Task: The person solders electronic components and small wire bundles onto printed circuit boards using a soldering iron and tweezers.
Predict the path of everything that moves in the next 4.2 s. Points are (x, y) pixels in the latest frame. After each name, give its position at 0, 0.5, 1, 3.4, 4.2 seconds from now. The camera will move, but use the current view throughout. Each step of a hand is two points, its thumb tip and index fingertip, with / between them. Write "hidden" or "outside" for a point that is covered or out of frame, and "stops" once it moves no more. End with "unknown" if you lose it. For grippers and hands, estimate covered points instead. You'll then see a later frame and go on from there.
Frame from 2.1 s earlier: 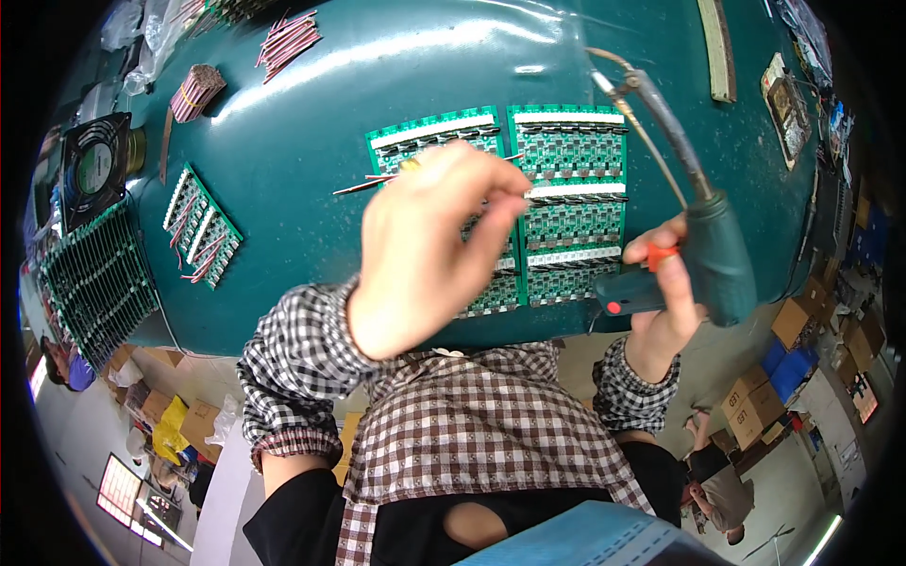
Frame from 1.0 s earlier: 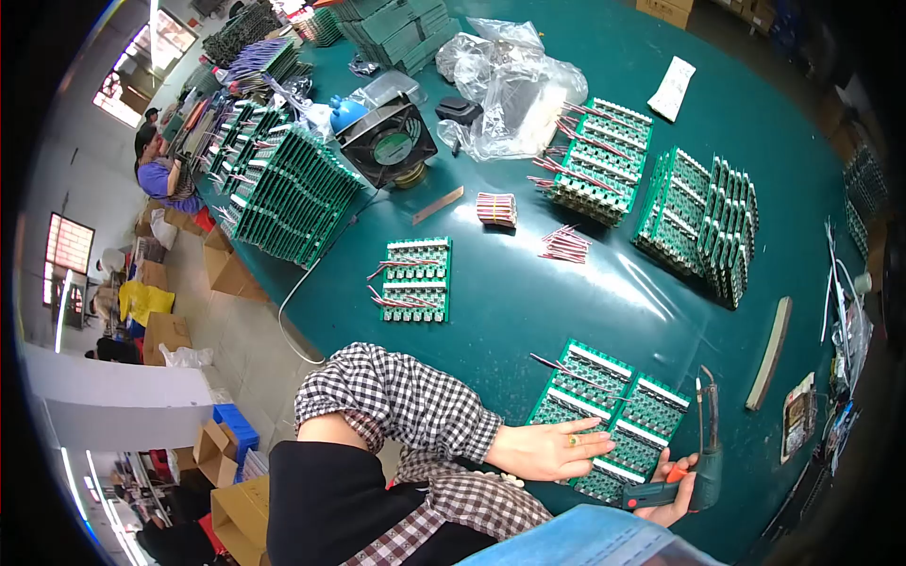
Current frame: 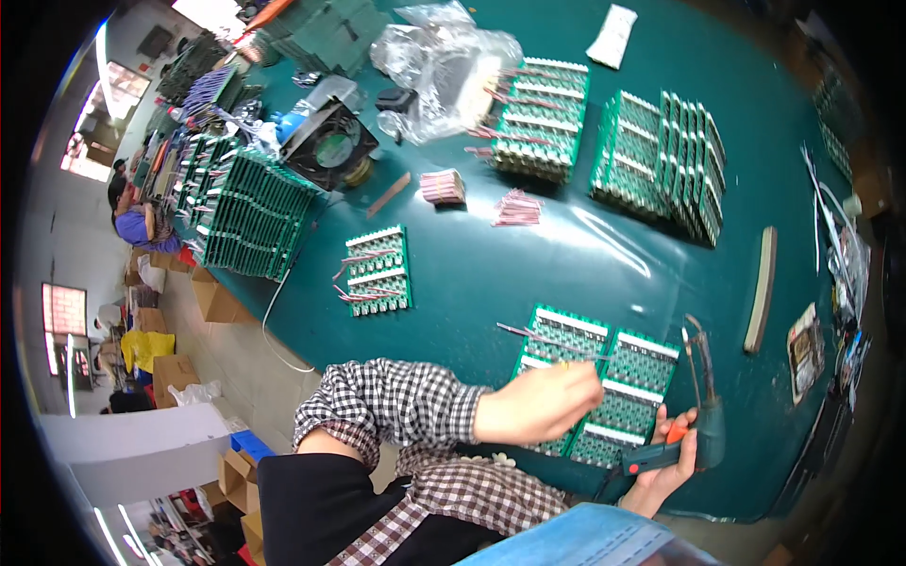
green soldering gun: (709, 432) (712, 460) (703, 468) (676, 483) (675, 482)
left hand: (588, 409)/(594, 400) (578, 354)/(579, 347) (600, 351)/(602, 347) (609, 353)/(612, 349) (609, 354)/(612, 350)
right hand: (692, 431)/(692, 414) (688, 466)/(691, 438) (680, 472)/(685, 442) (644, 480)/(653, 460) (645, 480)/(656, 459)

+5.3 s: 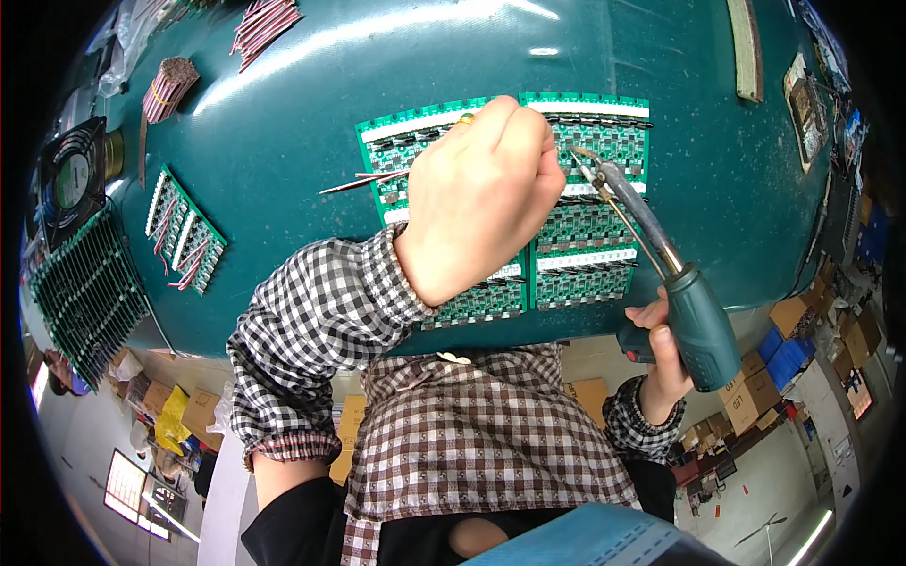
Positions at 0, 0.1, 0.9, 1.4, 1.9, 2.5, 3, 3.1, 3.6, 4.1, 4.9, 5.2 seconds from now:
green soldering gun: (701, 324) (701, 324) (696, 322) (702, 328) (699, 327) (696, 325) (703, 328) (705, 328) (738, 304) stops
short red, white and black wire: hidden hidden hidden hidden hidden hidden hidden hidden hidden (300, 33) (329, 46) (445, 78)
right hand: (648, 329)/(658, 284) (650, 332)/(660, 283) (645, 329)/(655, 281) (652, 332)/(665, 284) (649, 335)/(658, 284) (649, 331)/(659, 284) (653, 335)/(665, 284) (655, 335)/(667, 283) (708, 311)/(699, 267) (705, 314)/(698, 268) stops

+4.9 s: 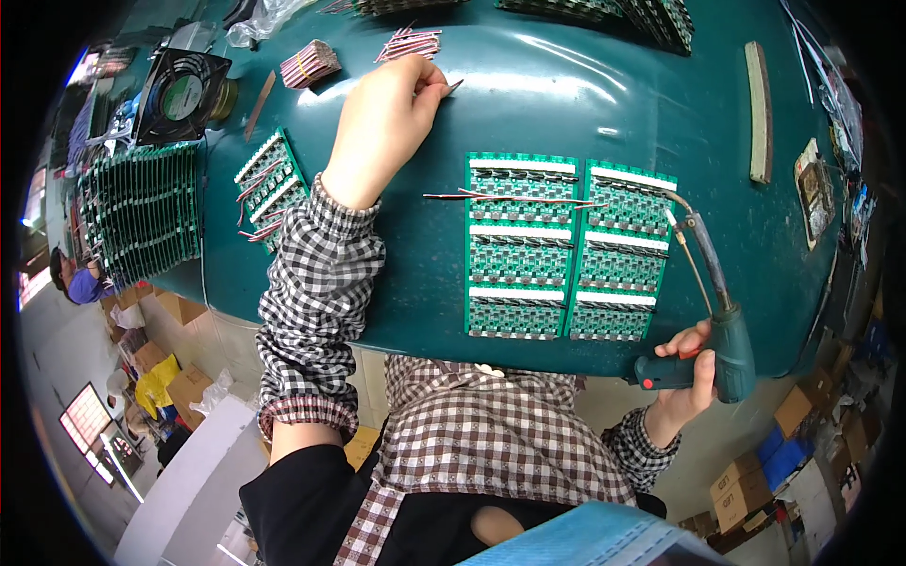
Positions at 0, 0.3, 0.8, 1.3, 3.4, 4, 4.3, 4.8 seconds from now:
green soldering gun: (732, 352) (732, 349) (729, 315) (735, 352) (699, 361) stops
short red, white and black wire: (452, 88) (539, 138) hidden hidden hidden hidden hidden hidden
left hand: (438, 86)/(428, 79) (517, 140)/(513, 132) (579, 196)/(577, 188) (590, 212)/(586, 206) unknown
right hand: (704, 353)/(702, 319) (701, 353)/(705, 316) (709, 321)/(700, 288) (708, 361)/(711, 317) (663, 360)/(673, 327) stops

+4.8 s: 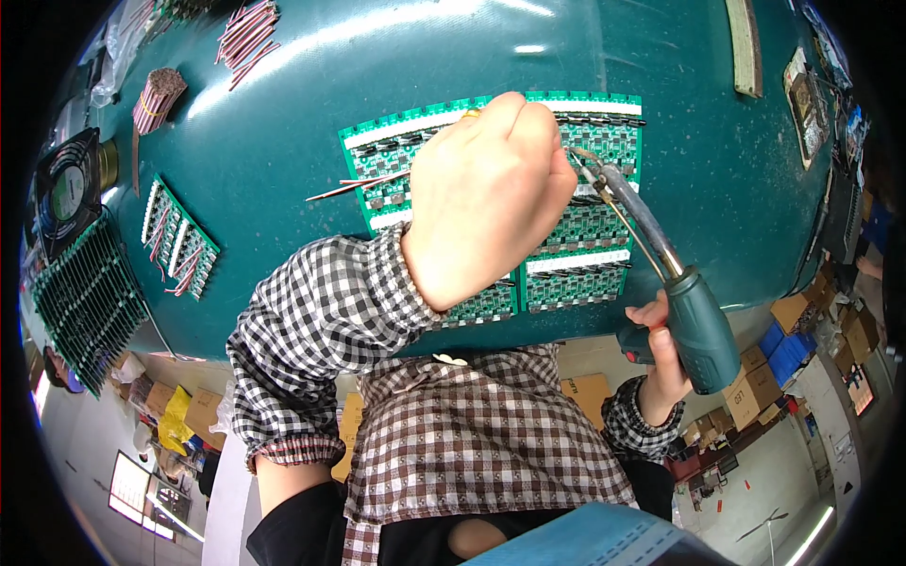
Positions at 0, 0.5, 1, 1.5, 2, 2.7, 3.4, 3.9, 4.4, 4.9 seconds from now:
green soldering gun: (701, 327) (703, 330) (761, 355) (830, 315) (719, 326) (707, 327) (708, 331) (707, 330) (714, 337) (715, 334)
left hand: (548, 152)/(542, 149) (547, 153)/(540, 149) (517, 175)/(510, 174) (539, 163)/(527, 156) (544, 158)/(537, 155) (546, 162)/(540, 159) (548, 164)/(542, 162) stops
right hand: (653, 333)/(659, 288) (655, 336)/(664, 287) (745, 346)/(752, 311) (808, 272)/(812, 263) (687, 340)/(678, 299) (667, 332)/(664, 293) (665, 336)/(664, 296) (664, 333)/(661, 297) (675, 341)/(668, 305) (680, 341)/(675, 295)

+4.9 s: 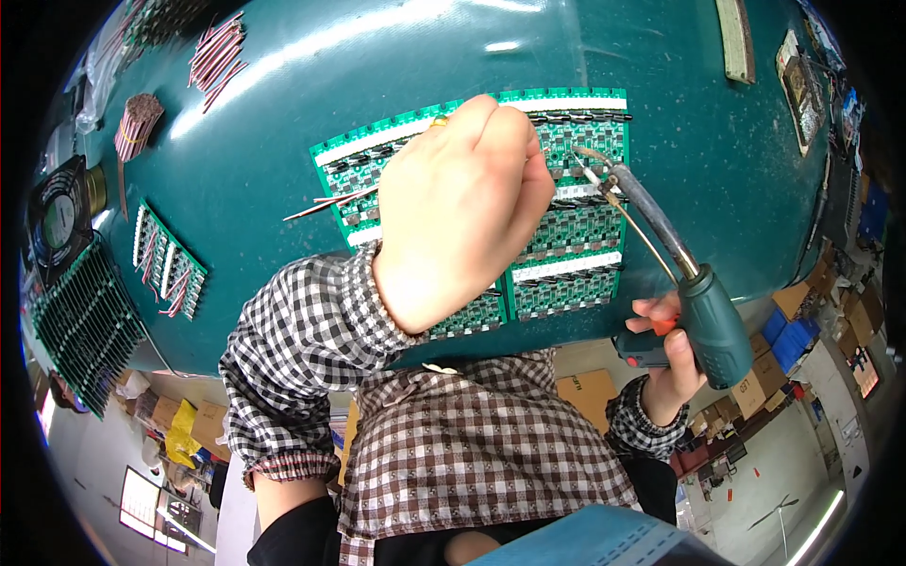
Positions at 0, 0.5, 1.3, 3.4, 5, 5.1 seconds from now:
green soldering gun: (713, 324) (712, 326) (707, 328) (705, 327) (733, 234) (733, 234)
left hand: (521, 160)/(515, 154) (519, 160)/(524, 153) (526, 158)/(526, 150) (530, 158)/(530, 150) (500, 242)/(528, 199) (501, 248)/(530, 205)
right hand: (676, 334)/(669, 285) (669, 337)/(664, 294) (659, 339)/(664, 287) (652, 340)/(659, 292) (742, 250)/(706, 216) (740, 251)/(703, 216)

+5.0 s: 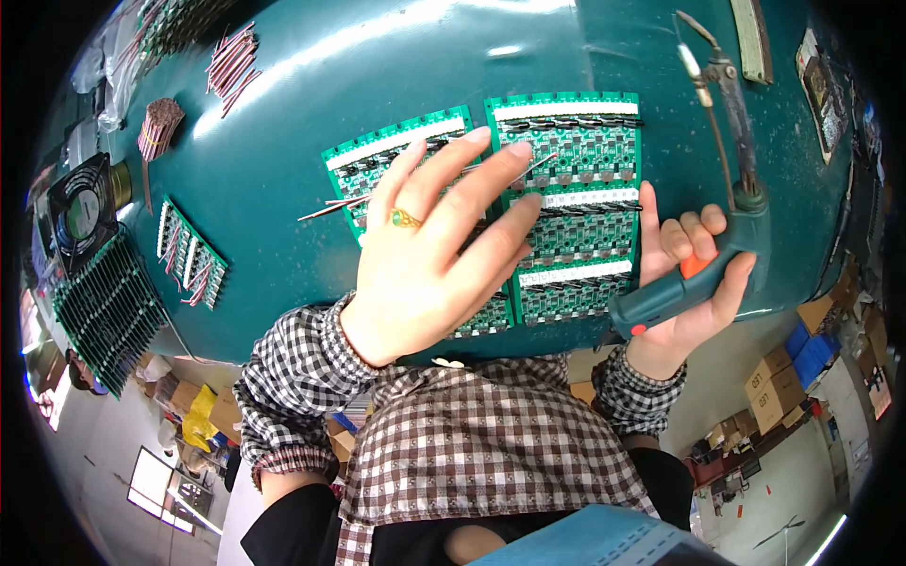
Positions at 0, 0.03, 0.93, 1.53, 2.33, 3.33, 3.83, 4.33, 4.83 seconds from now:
green soldering gun: (746, 243) (746, 243) (743, 247) (759, 243) (757, 245) (757, 333) (721, 340) (709, 341) (704, 338)
green circuit board panel: (573, 209) (573, 209) (536, 219) (549, 220) stops
short red, white and black wire: hidden hidden hidden (264, 73) (338, 82) (528, 159) stops
left hand: (505, 246)/(530, 205) (506, 252)/(532, 210) (416, 259)/(441, 219) (263, 76)/(248, 76) (331, 100)/(328, 92) (516, 161)/(512, 157) stops
right hand: (755, 261)/(718, 224) (753, 262)/(715, 224) (751, 265)/(709, 222) (753, 248)/(727, 217) (753, 250)/(727, 217) (726, 349)/(717, 284) (672, 350)/(683, 291) (657, 345)/(674, 291) (636, 346)/(681, 287)

